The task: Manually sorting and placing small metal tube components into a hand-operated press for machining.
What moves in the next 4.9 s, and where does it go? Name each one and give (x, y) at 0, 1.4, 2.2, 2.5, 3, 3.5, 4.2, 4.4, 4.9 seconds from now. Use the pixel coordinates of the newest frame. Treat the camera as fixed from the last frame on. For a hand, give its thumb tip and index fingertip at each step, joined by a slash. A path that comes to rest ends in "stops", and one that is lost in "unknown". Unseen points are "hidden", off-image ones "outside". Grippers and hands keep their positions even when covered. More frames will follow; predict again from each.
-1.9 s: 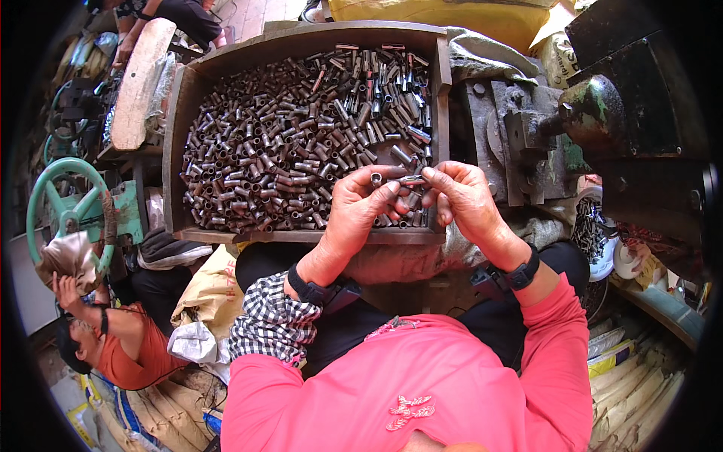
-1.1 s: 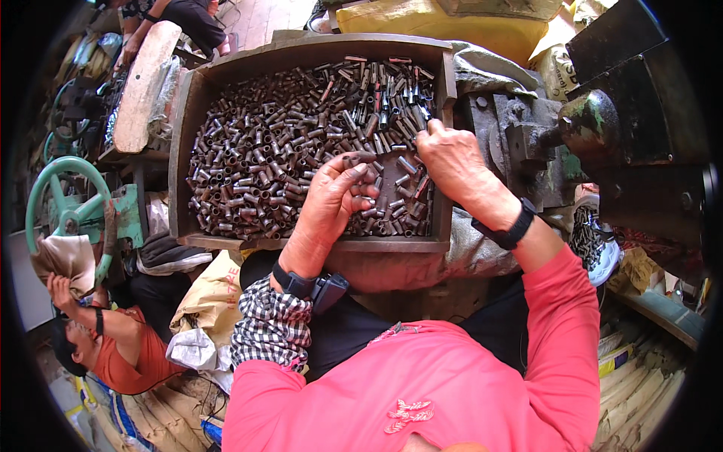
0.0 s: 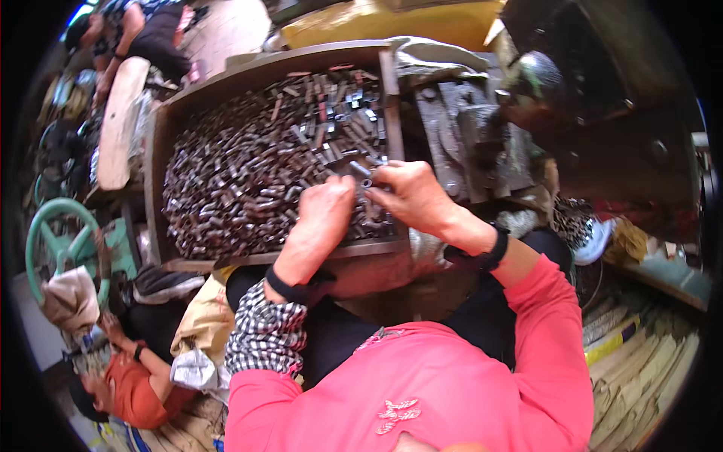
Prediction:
handful of small metal tubes: hidden (344, 181) (341, 179) (346, 182) (360, 189) (363, 196) (435, 120) (438, 123) (449, 130)
left hand: (341, 196)/(342, 191) (359, 194)/(359, 183) (351, 186)/(352, 178) (355, 188)/(356, 178) (364, 196)/(368, 192) (365, 200)/(363, 195) (437, 124)/(432, 122) (435, 126)/(431, 127) (458, 134)/(453, 132)
right hand: (372, 187)/(379, 181) (389, 166)/(384, 165) (391, 167)/(386, 170) (388, 168)/(384, 172) (386, 181)/(386, 181) (519, 292)/(532, 275) (665, 207)/(672, 192) (687, 200)/(692, 183) unknown

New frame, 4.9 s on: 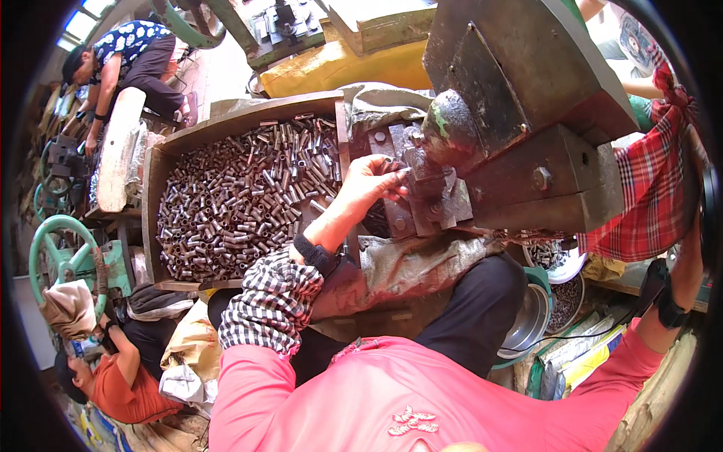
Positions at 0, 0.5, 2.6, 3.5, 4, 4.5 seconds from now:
green press handwheel with red plaid cloth: (667, 136) (649, 144) (659, 155) (658, 164) (657, 168) (653, 176)
left hand: (403, 173)/(401, 171) (407, 174)/(404, 169) (402, 172)/(402, 166) (394, 177)/(400, 169) (402, 172)/(403, 168) (368, 183)/(364, 172)
right hand: (691, 131)/(671, 97) (613, 230)/(643, 208) (673, 187)/(686, 160) unknown

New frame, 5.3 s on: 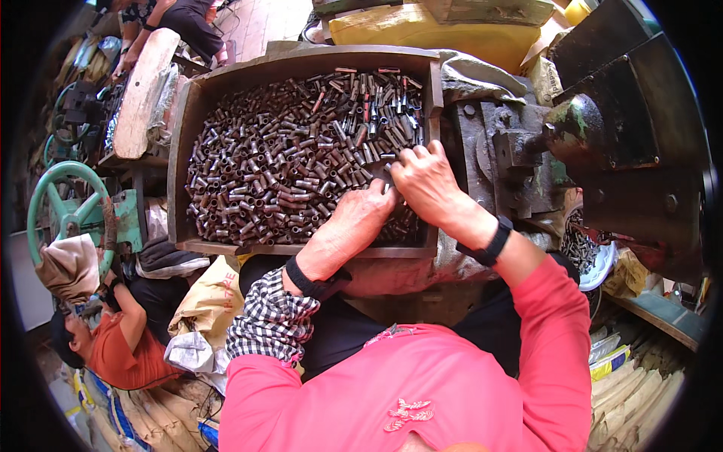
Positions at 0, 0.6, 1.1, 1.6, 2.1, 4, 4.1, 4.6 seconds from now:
small metal tube: hidden (394, 182) (385, 155) hidden hidden hidden hidden hidden
left hand: (378, 206)/(382, 193) (391, 188)/(396, 178) (383, 179)/(383, 157) (390, 201)/(384, 194) (407, 187)/(402, 182) (367, 193)/(375, 180) (373, 206)/(378, 191) (394, 206)/(391, 197)
right hand: (403, 179)/(407, 179) (419, 189)/(423, 185) (416, 185)/(419, 182) (419, 193)/(429, 187) (437, 189)/(431, 185) (402, 174)/(398, 169) (403, 172)/(400, 167) (429, 197)/(433, 188)

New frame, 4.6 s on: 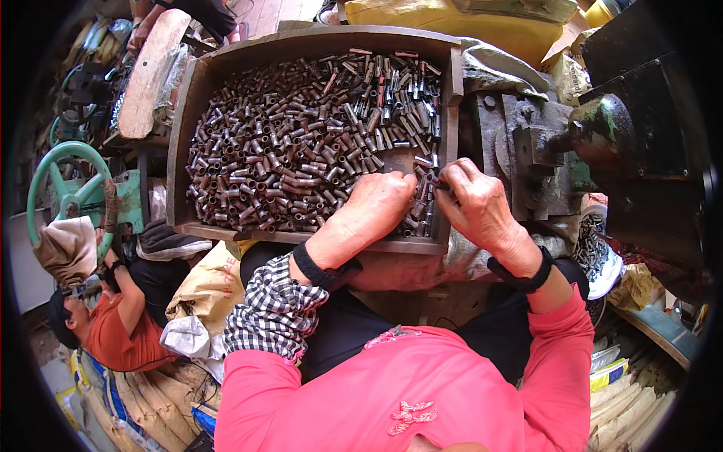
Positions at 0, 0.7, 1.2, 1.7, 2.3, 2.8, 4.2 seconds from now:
handful of small metal tubes: hidden (427, 184) (427, 181) (431, 200) (369, 148) hidden (398, 169)
left hand: (405, 197)/(402, 188) (415, 183)/(417, 180) (414, 177)/(418, 174) (430, 205)/(433, 190) (371, 151)/(379, 143) (379, 201)/(380, 194) (396, 173)/(403, 165)
right hand: (443, 190)/(448, 181) (448, 185)/(443, 186) (448, 181)/(442, 185) (444, 192)/(448, 188) (426, 164)/(425, 159) (430, 170)/(430, 160) (438, 179)/(440, 173)

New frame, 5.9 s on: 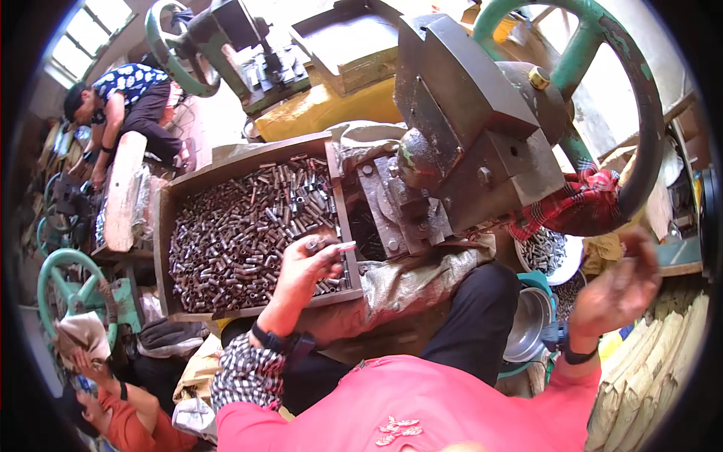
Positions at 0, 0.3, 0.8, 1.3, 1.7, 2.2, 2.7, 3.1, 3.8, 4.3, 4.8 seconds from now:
green press handwheel with red plaid cloth: (576, 107) (575, 105) (592, 112) (618, 120) (597, 126) (613, 132) (617, 135) (618, 136) (615, 141) (618, 143) (610, 167)
handful of small metal tubes: (333, 246) (372, 205) (379, 197) (386, 196) (384, 195) (383, 201) (385, 200) (366, 210) (389, 199) (388, 201) hidden
left hand: (333, 247)/(333, 244) (372, 207)/(371, 204) (376, 198)/(373, 199) (392, 199)/(390, 197) (392, 201)/(390, 196) (382, 203)/(387, 195) (388, 200)/(388, 195) (375, 215)/(371, 209) (390, 201)/(391, 196) (384, 205)/(380, 202) (318, 268)/(316, 259)
right hand: (626, 261)/(645, 237) (582, 208)/(599, 187) (634, 165)/(638, 138) (640, 111)/(630, 82) (619, 206)/(636, 182) (632, 127)/(627, 83) (628, 182)/(645, 145) (643, 174)/(645, 142) (637, 144)/(637, 102) (604, 220)/(617, 195) unknown

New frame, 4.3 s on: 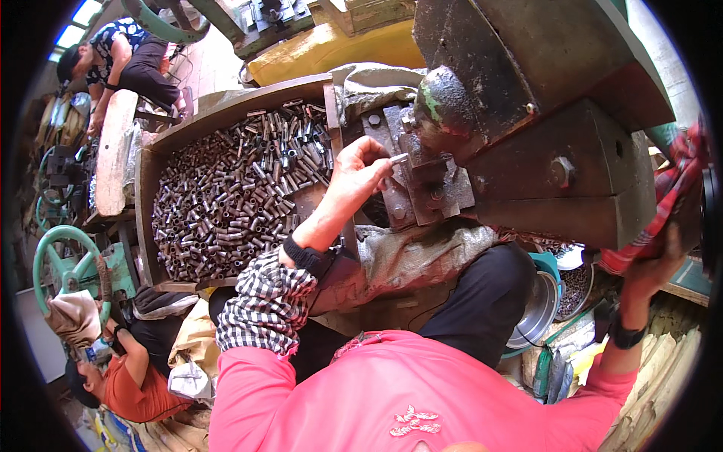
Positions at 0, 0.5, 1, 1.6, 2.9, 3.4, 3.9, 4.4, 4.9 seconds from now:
green press handwheel with red plaid cloth: (672, 153) (662, 178) hidden hidden hidden hidden hidden hidden hidden
small metal tubes with reddish streak: hidden hidden hidden (319, 221) (319, 212) (319, 213) (321, 214) (325, 247) (328, 240)
left hand: (392, 164)/(387, 160) (312, 233)/(309, 222) (320, 245)/(314, 235) (318, 242)/(316, 232) (304, 218)/(310, 207) (307, 218)/(312, 209) (309, 221)/(318, 208) (323, 260)/(329, 240) (323, 245)/(331, 232)

